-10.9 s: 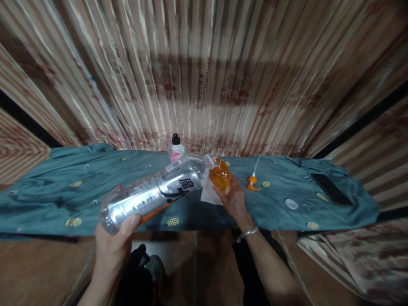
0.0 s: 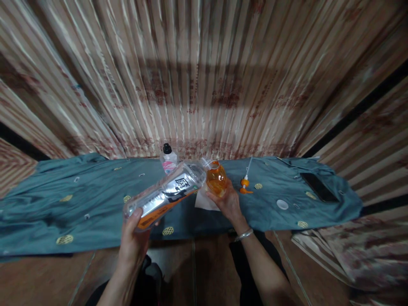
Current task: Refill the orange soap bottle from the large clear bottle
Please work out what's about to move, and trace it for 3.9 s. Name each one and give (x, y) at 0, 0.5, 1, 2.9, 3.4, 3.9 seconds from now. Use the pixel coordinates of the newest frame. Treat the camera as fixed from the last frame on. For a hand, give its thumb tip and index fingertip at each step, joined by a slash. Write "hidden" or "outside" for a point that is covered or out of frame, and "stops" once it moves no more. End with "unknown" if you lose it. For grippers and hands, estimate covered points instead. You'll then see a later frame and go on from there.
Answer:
large clear bottle with silver label: (166, 195) (171, 185) (171, 185) (160, 201) stops
left hand: (145, 204)/(147, 197) (151, 191)/(149, 188) (152, 190)/(150, 187) (149, 220)/(128, 199) unknown

